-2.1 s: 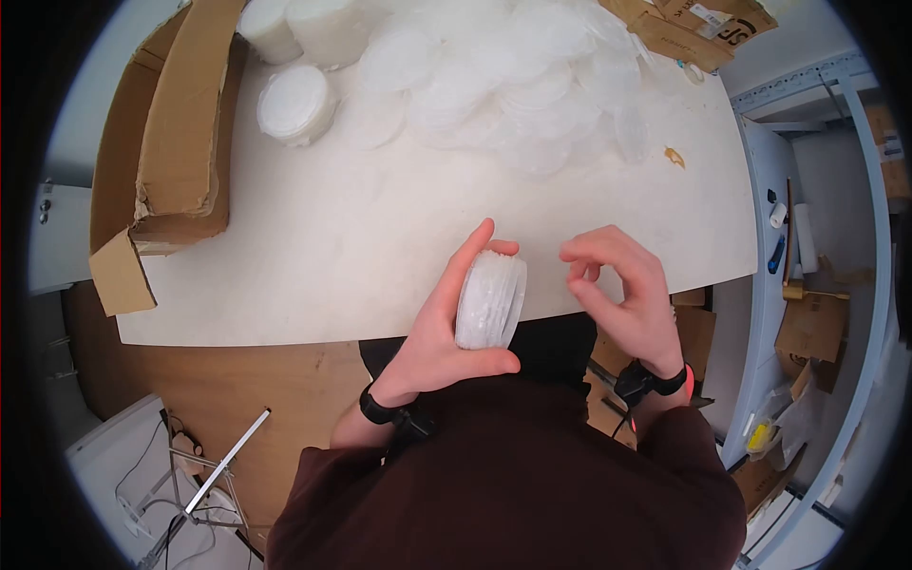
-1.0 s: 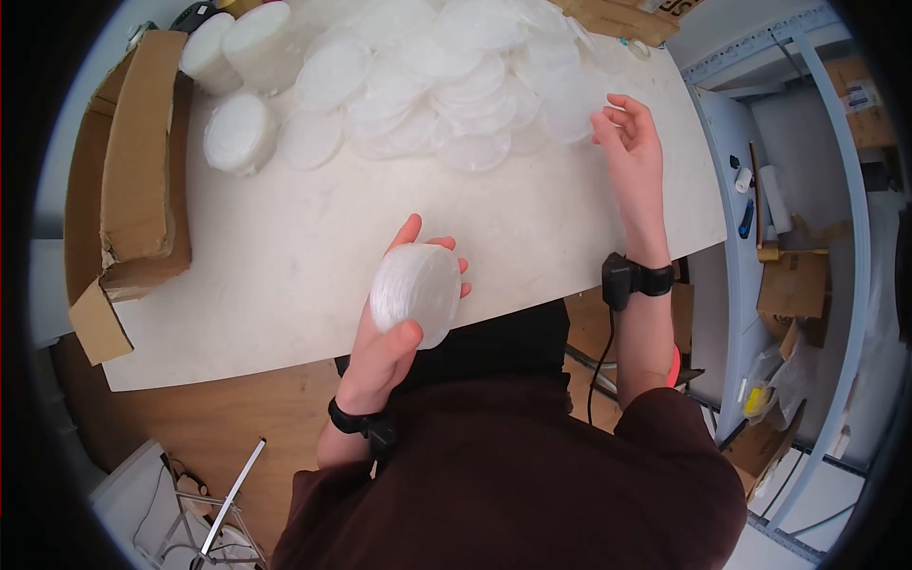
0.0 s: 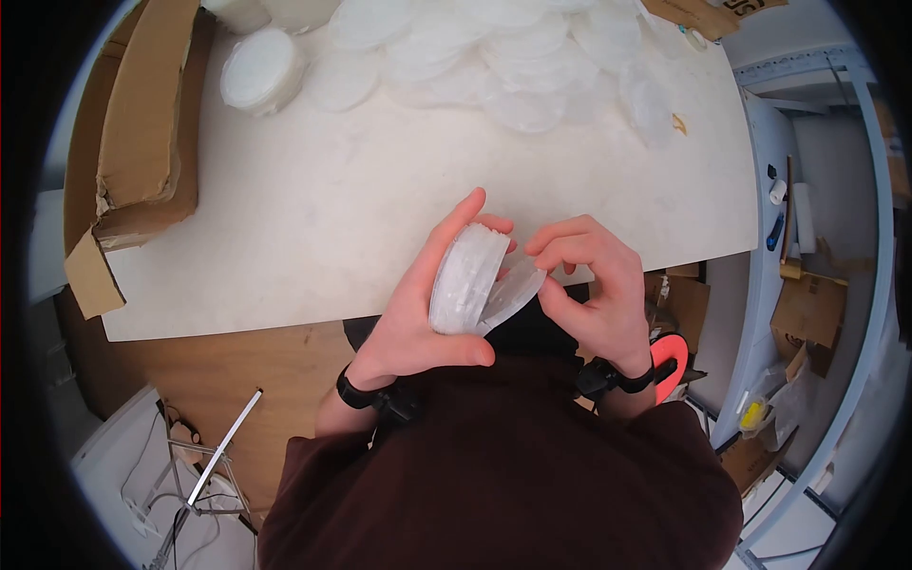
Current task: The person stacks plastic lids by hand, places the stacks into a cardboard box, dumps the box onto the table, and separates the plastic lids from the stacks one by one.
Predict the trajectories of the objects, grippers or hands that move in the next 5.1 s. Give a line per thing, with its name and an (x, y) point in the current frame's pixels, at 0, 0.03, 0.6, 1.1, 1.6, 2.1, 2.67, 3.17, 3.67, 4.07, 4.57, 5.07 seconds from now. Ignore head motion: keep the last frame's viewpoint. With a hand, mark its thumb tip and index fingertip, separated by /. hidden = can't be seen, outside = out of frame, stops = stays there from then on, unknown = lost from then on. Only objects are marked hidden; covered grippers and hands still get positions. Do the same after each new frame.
stack of clear plastic lids: (467, 279) (465, 277) (449, 260) (475, 283) (457, 269) (447, 258) (445, 257) (446, 259) (443, 287) (458, 400) (445, 398) (430, 345)
clear plastic lid: (513, 294) (512, 294) (608, 81) hidden hidden hidden hidden hidden hidden hidden hidden hidden
clear plastic lid: hidden hidden hidden (495, 289) (508, 302) hidden hidden hidden hidden hidden hidden hidden
left hand: (497, 368)/(478, 189) (494, 364)/(477, 187) (454, 304)/(451, 173) (501, 370)/(481, 193) (468, 344)/(465, 180) (444, 285)/(453, 173) (446, 286)/(456, 178) (466, 297)/(468, 178) (457, 354)/(459, 195) (472, 508)/(473, 271) (458, 507)/(463, 265) (394, 482)/(460, 228)
right hand: (538, 276)/(542, 264) (542, 279)/(545, 266) (652, 82)/(665, 63) (526, 275)/(518, 248) (543, 280)/(546, 262) (832, 294)/(834, 176) unknown

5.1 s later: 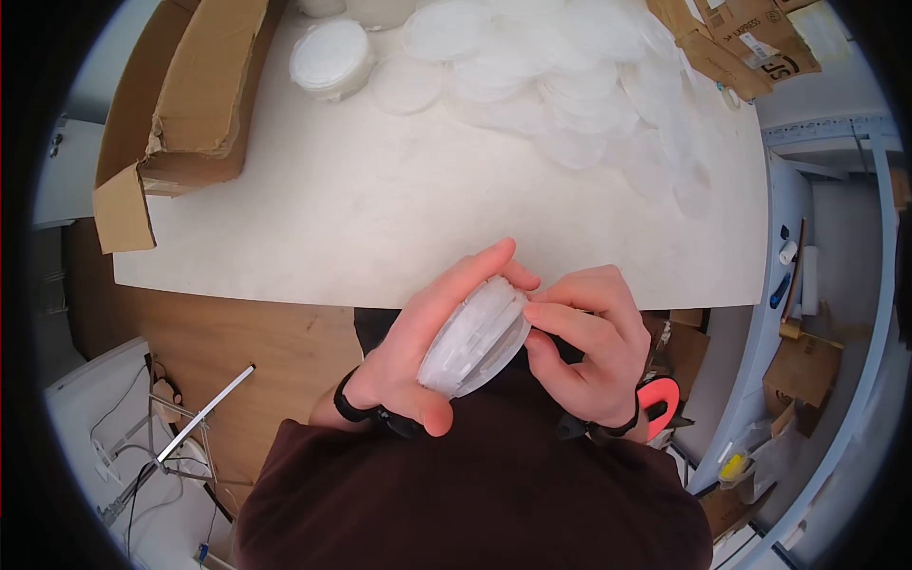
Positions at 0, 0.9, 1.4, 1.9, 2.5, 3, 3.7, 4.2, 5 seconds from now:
stack of clear plastic lids: (469, 336) (462, 251) (470, 262) (442, 242) (469, 262) (437, 241) (463, 270) (439, 233) (477, 254)
clear plastic lid: hidden hidden (510, 288) (646, 115) hidden hidden hidden hidden hidden
clear plastic lid: hidden hidden hidden hidden (504, 279) (656, 99) hidden hidden hidden
clear plastic lid: hidden hidden hidden hidden hidden hidden (487, 285) (650, 212) hidden
left hand: (416, 455)/(505, 241) (437, 272)/(464, 180) (478, 316)/(488, 190) (410, 252)/(456, 174) (480, 325)/(490, 189) (351, 230)/(455, 173) (444, 325)/(490, 199) (375, 224)/(453, 169) (440, 279)/(489, 189)
right hand: (527, 327)/(526, 312) (652, 167)/(668, 132) (532, 276)/(529, 254) (676, 145)/(705, 123) (537, 270)/(535, 252) (682, 143)/(709, 120) (514, 279)/(512, 252) (664, 213)/(673, 199) (515, 260)/(513, 229)

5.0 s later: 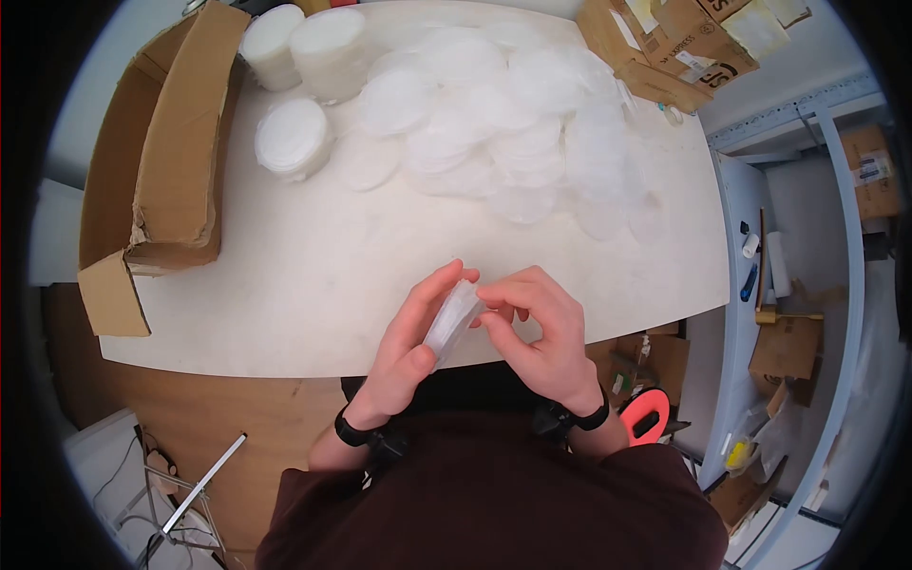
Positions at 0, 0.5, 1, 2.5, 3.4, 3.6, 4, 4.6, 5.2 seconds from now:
stack of clear plastic lids: (452, 321) (450, 318) (419, 308) (471, 329) (431, 321) (464, 344) (466, 347) (431, 326) (400, 296)
clear plastic lid: hidden (470, 338) (508, 347) hidden hidden hidden hidden hidden hidden
clear plastic lid: hidden hidden hidden (478, 338) (616, 133) hidden hidden hidden hidden
clear plastic lid: hidden hidden hidden hidden hidden hidden (474, 339) (467, 341) (628, 122)
left hand: (424, 351)/(454, 257) (421, 351)/(455, 261) (374, 315)/(435, 249) (456, 366)/(470, 274) (351, 304)/(437, 251) (408, 359)/(465, 265) (439, 388)/(473, 279) (454, 380)/(441, 256) (367, 287)/(399, 234)
right hand: (486, 319)/(480, 293) (491, 332)/(489, 319) (539, 322)/(541, 310) (498, 338)/(497, 321) (636, 199)/(654, 170) (508, 329)/(507, 298) (498, 325)/(499, 316) (498, 327)/(497, 311) (656, 143)/(672, 130)

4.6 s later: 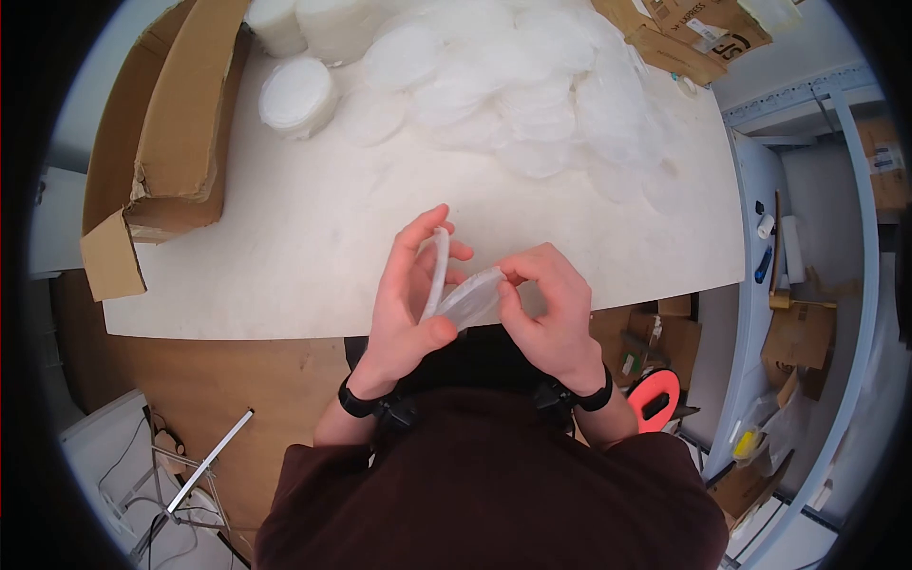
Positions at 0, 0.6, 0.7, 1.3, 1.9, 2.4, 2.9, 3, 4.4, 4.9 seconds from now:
stack of clear plastic lids: (430, 275) (400, 246) (417, 249) (458, 275) (689, 132) hidden hidden hidden hidden hidden
stack of clear plastic lids: (298, 97) (298, 97) (298, 97) (298, 97) (298, 97) (298, 97) (306, 90) (305, 90) (384, 33) (382, 64)
clear plastic lid: (470, 298) (639, 80) hidden hidden hidden hidden hidden hidden hidden hidden
clear plastic lid: hidden hidden hidden hidden hidden hidden hidden hidden (508, 26) (539, 54)
left hand: (451, 329)/(445, 207) (364, 232)/(402, 186) (385, 233)/(416, 190) (436, 262)/(446, 209) (470, 284)/(476, 225) (335, 124)/(313, 45) (333, 122)/(292, 52) (331, 120)/(284, 56) outside/(410, 14) (328, 33)/(420, 38)
right hand: (504, 283)/(503, 264) (668, 102)/(685, 91) (628, 140)/(657, 109) (463, 324)/(468, 260) (681, 157)/(718, 132) (610, 250)/(612, 236) (607, 253)/(611, 243) (609, 253)/(612, 243) (578, 42)/(577, 29) (560, 28)/(553, 17)

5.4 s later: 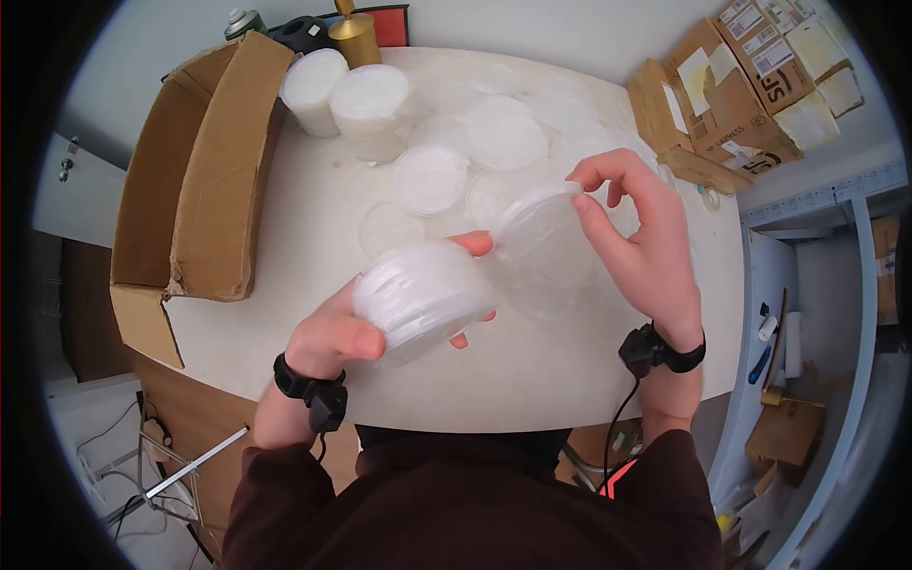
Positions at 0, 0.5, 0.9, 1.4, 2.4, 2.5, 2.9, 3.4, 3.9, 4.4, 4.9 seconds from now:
stack of clear plastic lids: (423, 298) (409, 287) (408, 275) (418, 272) (437, 280) (435, 277) (406, 241) (434, 276) (425, 272) (420, 268) (425, 258)
clear plastic lid: (539, 228) (520, 231) (503, 221) (510, 228) (492, 189) (497, 187) (576, 153) hidden hidden hidden hidden
left hand: (371, 346)/(472, 244) (344, 337)/(438, 212) (354, 306)/(443, 204) (354, 290)/(446, 201) (366, 271)/(473, 215) (364, 265)/(470, 211) (351, 224)/(430, 179) (431, 299)/(464, 201) (435, 300)/(455, 196) (428, 295)/(459, 198) (420, 256)/(450, 196)
right hand: (582, 200)/(585, 183) (569, 243)/(582, 232) (559, 240)/(551, 239) (565, 248)/(549, 253) (541, 230)/(555, 225) (546, 224)/(562, 220) (610, 168)/(614, 170) (552, 219)/(555, 197) (513, 259)/(500, 238) (515, 261)/(513, 246) (523, 266)/(516, 254)

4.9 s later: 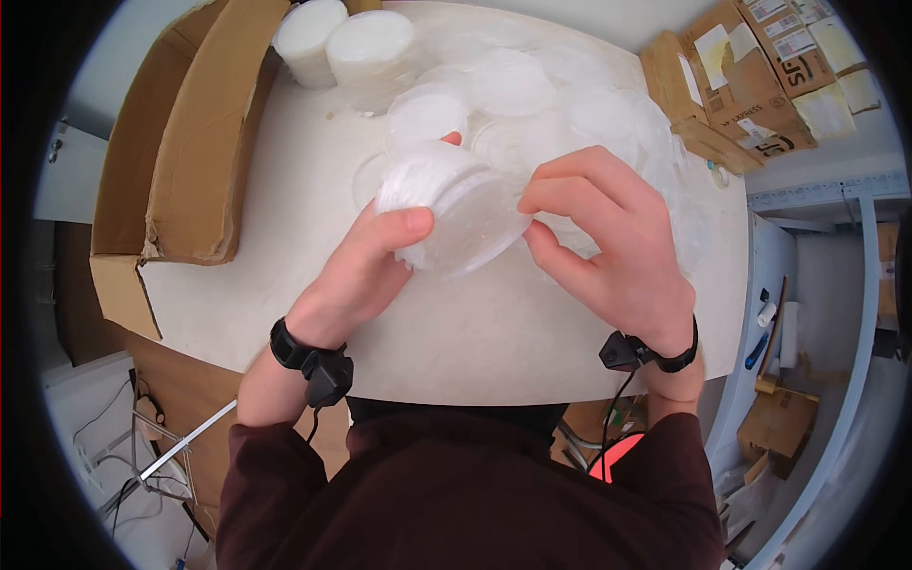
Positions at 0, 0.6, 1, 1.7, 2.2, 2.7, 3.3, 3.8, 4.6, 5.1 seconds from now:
stack of clear plastic lids: (432, 199) (428, 196) (444, 207) (449, 217) (439, 209) (433, 200) (463, 219) (458, 216) (448, 209) (446, 209)
clear plastic lid: hidden hidden hidden hidden (484, 235) (558, 109) hidden hidden hidden hidden
clear plastic lid: hidden hidden hidden hidden hidden hidden hidden (498, 231) (488, 239) (492, 251)
left hand: (424, 200)/(455, 144) (417, 194)/(454, 142) (458, 233)/(461, 150) (463, 251)/(471, 155) (451, 233)/(463, 149) (427, 188)/(455, 144) (481, 259)/(475, 156) (477, 255)/(466, 155) (464, 241)/(462, 153) (434, 204)/(461, 152)
right hand: (539, 221)/(534, 204) (610, 124)/(622, 90) (536, 222)/(530, 197) (525, 218)/(514, 179) (534, 224)/(534, 208) (605, 126)/(621, 79) (536, 228)/(532, 200) (534, 227)/(541, 210) (535, 227)/(540, 218) (544, 239)/(536, 228)

